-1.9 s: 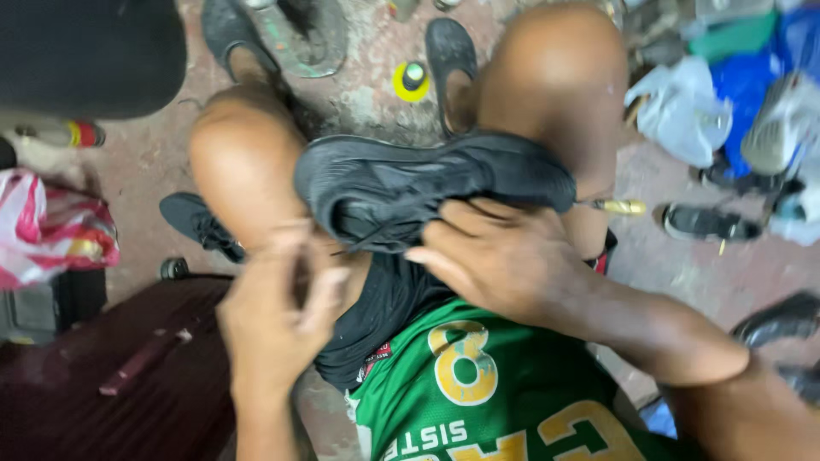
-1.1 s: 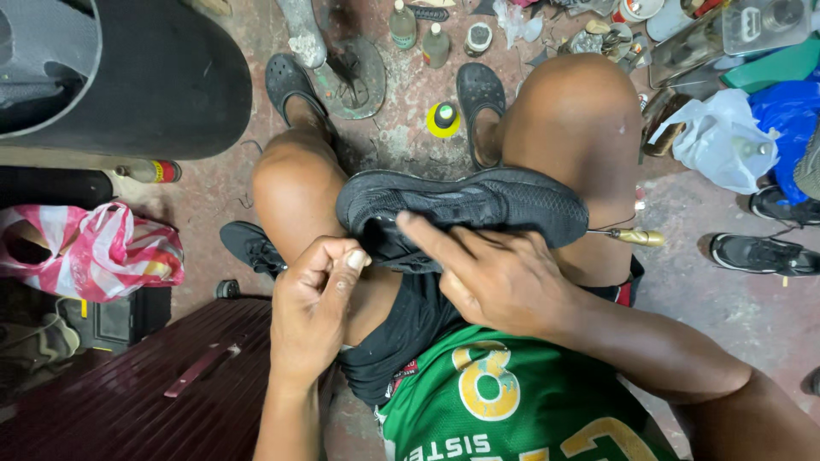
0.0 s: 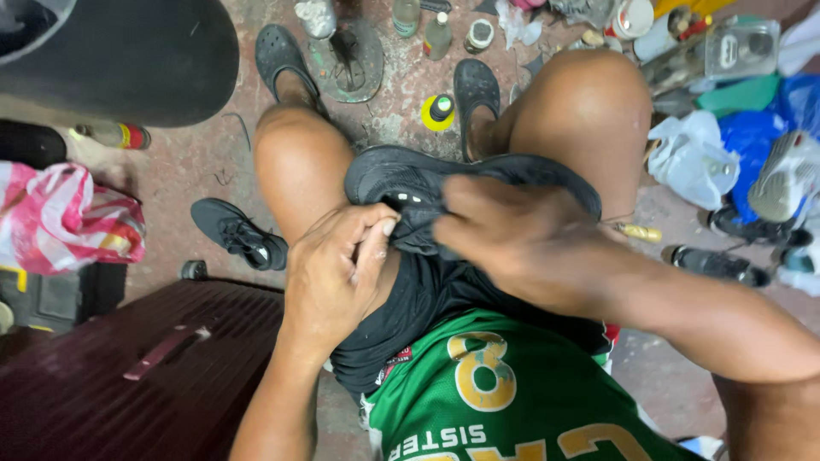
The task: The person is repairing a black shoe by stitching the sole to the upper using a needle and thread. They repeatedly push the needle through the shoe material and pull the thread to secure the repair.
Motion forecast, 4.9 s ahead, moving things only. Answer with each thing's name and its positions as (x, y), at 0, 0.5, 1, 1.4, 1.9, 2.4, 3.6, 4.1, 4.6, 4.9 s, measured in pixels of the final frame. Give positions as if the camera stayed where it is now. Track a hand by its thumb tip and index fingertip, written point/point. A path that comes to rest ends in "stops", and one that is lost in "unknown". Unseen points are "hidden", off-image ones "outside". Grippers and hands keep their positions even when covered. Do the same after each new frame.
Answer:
black sneaker: (455, 195) (473, 188) (440, 207) (432, 219) (428, 215) (425, 209) (416, 211) (413, 216) (427, 215) (523, 194)
stitching awl with brass-colored handle: (638, 233) (638, 233) (640, 237) (611, 256) (612, 238) hidden (597, 222) (612, 228) (614, 228) (615, 234)
black stitching thread: (618, 219) (323, 234) (578, 234) (567, 257) hidden hidden hidden (624, 219) (614, 226) (617, 235)
left hand: (385, 223)/(386, 212) (442, 225)/(432, 227) (426, 249)/(421, 237) (421, 259)/(417, 248) (425, 249)/(421, 238) (420, 248)/(416, 236) (408, 240)/(404, 227) (396, 246)/(390, 232) (400, 245)/(394, 228) (489, 198)/(482, 176)
right hand: (470, 251)/(449, 239) (572, 332)/(569, 320) (636, 247)/(650, 195) (646, 272)/(635, 251) (661, 256)/(641, 219) (634, 255)/(623, 232) (623, 239)/(617, 215) (614, 227)/(671, 219) (616, 235)/(681, 226) (635, 250)/(705, 242)

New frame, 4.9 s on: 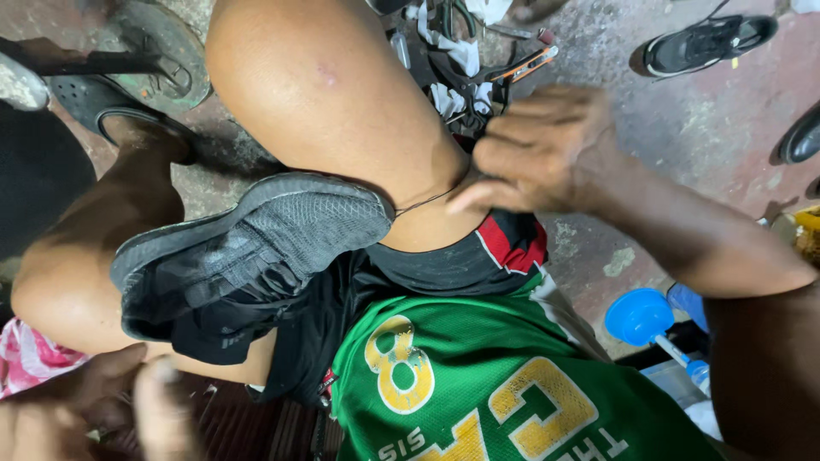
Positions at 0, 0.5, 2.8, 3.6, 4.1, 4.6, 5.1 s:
black sneaker: (250, 260) (235, 267) (234, 269) (270, 261) (264, 253) (282, 240) (279, 247)
stitching awl with brass-colored handle: (439, 184) (447, 197) hidden (439, 233) (444, 226) (448, 218) (447, 219)
black stitching thread: (423, 202) (424, 214) (431, 202) (421, 230) (131, 339) (124, 332) (162, 360)
left hand: (192, 310)/(153, 305) (411, 220)/(401, 208) (448, 262)/(368, 150) (241, 336)/(222, 336) (48, 363)/(68, 379) (225, 338)/(205, 313) (39, 398)/(80, 438)
right hand: (454, 206)/(521, 163) (440, 235)/(484, 188) (621, 96)/(609, 85) (394, 262)/(396, 199) (386, 244)/(399, 192) (394, 235)/(404, 183) (395, 240)/(403, 188)

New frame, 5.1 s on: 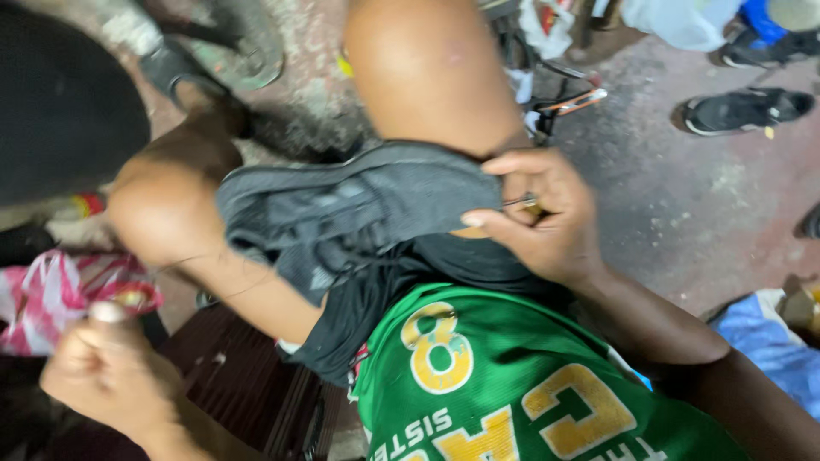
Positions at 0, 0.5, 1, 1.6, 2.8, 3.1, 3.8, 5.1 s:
black sneaker: (356, 211) (369, 197) (352, 207) (344, 214) (340, 216) (336, 213) (369, 210) (249, 329)
stitching awl with brass-colored handle: (530, 204) (539, 189) (532, 203) hidden hidden (496, 252) (544, 192) hidden
black stitching thread: (243, 289) (222, 273) (213, 265) (493, 195) (507, 138) (504, 162) hidden (467, 120)
left hand: (114, 309)/(138, 358) (263, 291)/(261, 271) (286, 257)/(266, 286) (288, 253)/(283, 269) (306, 248)/(289, 256) (279, 270)/(256, 300) (396, 278)/(334, 226) (370, 331)/(344, 262)
right hand: (472, 219)/(495, 167) (484, 201)/(513, 153) (470, 215)/(493, 167) (531, 273)/(535, 155) (504, 235)/(520, 227) (459, 242)/(491, 238) (570, 139)/(545, 170) (571, 153)/(523, 144)

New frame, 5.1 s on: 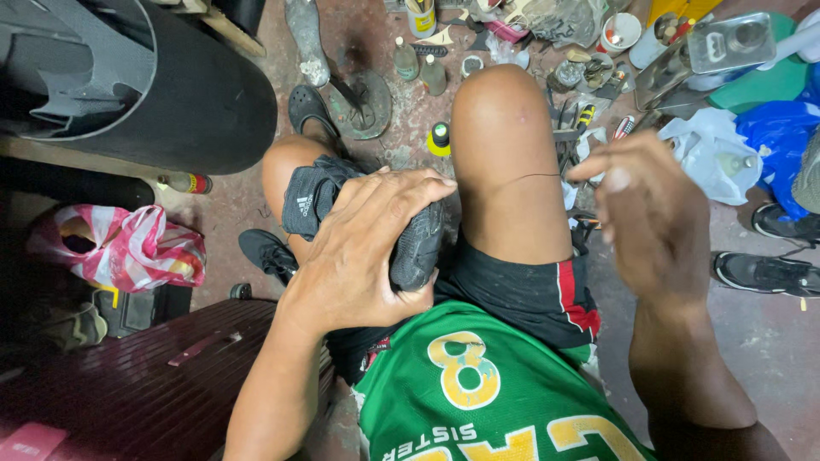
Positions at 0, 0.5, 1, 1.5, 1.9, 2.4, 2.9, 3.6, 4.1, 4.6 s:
black sneaker: (359, 220) (367, 225) (375, 221) (426, 211) (437, 208) (439, 211) (425, 208) (425, 216) (415, 215) (431, 208)
stitching awl with brass-colored handle: hidden (450, 269) (465, 268) (548, 234) (553, 242) (563, 242) (554, 231) (555, 239) (552, 226) (553, 235)
left hand: (425, 271)/(444, 184) (430, 278)/(446, 199) (442, 279)/(458, 196) (497, 260)/(518, 186) (510, 259)/(528, 192) (528, 245)/(528, 203) (531, 236)/(522, 200) (423, 247)/(385, 235) (390, 256)/(410, 220) (432, 252)/(458, 205)
right hand: (601, 175)/(569, 174) (481, 282)/(453, 256) (507, 285)/(472, 257) (564, 271)/(546, 233) (572, 282)/(558, 241) (578, 280)/(567, 241) (574, 269)/(556, 233) (574, 269)/(561, 238) (567, 257)/(553, 227) (582, 263)/(560, 238)

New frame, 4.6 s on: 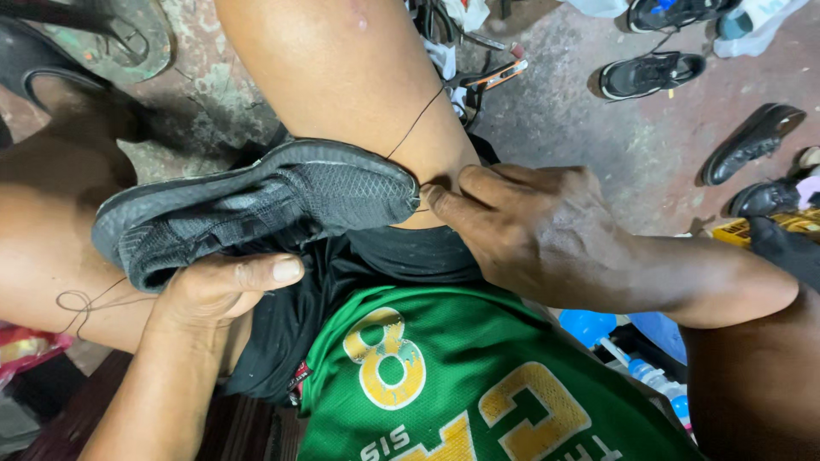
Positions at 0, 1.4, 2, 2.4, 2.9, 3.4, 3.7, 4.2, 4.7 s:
black sneaker: (256, 207) (250, 213) (243, 222) (245, 220) (274, 217) (277, 226) stops
stitching awl with brass-colored handle: (430, 197) (432, 204) (480, 182) stops
black stitching thread: (416, 120) (416, 120) (354, 163) (45, 352) (21, 427) (56, 340) (57, 325) (54, 317) (89, 311)
left hand: (288, 271)/(295, 181) (231, 260)/(247, 225) (82, 386)/(75, 334) (66, 365)/(68, 371) (247, 308)/(238, 290) (241, 328)/(227, 315) (227, 343)/(220, 327) (230, 354)/(234, 353) (269, 314)/(265, 315)
right hand: (476, 212)/(441, 190) (443, 208)/(457, 178) (270, 266)/(234, 238) (317, 239)/(280, 214) (319, 239)/(282, 224) (316, 245)/(280, 236) (314, 254)/(278, 242) (298, 279)/(257, 267) (279, 328)/(233, 323)

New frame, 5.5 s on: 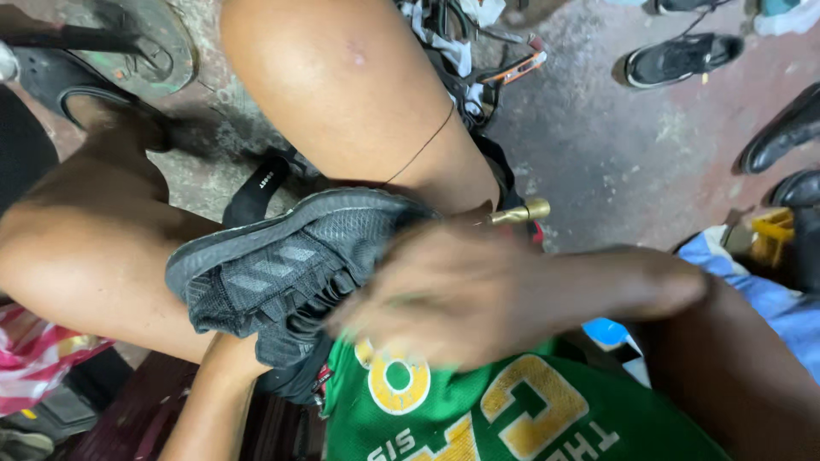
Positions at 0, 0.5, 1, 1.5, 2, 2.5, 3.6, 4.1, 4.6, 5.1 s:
black sneaker: (297, 266) (316, 250) (319, 245) (324, 246) (315, 245) (309, 245) (302, 257) (298, 266) (309, 256) (307, 260)
stitching awl with brass-colored handle: (515, 214) (494, 218) (490, 218) (488, 225) (482, 217) (459, 228) (454, 218) (478, 204) (484, 215) (490, 227)
black stitching thread: (423, 147) (434, 138) (439, 139) (444, 133) (439, 138) (435, 138) (422, 147) (423, 146) (465, 206) (439, 138)
left hand: (304, 309)/(309, 277) (320, 210)/(330, 179) (319, 202)/(330, 173) (314, 270)/(327, 243) (314, 219)/(328, 192) (303, 249)/(317, 224) (288, 300)/(305, 277) (278, 314)/(297, 291) (260, 332)/(252, 305) (459, 241)/(468, 227)
right hand: (375, 345)/(333, 311) (524, 236)/(522, 228) (539, 230)/(525, 222) (535, 245)/(501, 220) (509, 236)/(492, 220) (479, 249)/(472, 215) (479, 224)/(471, 204) (459, 238)/(526, 199) (503, 213)/(572, 175) (496, 265)/(509, 211)

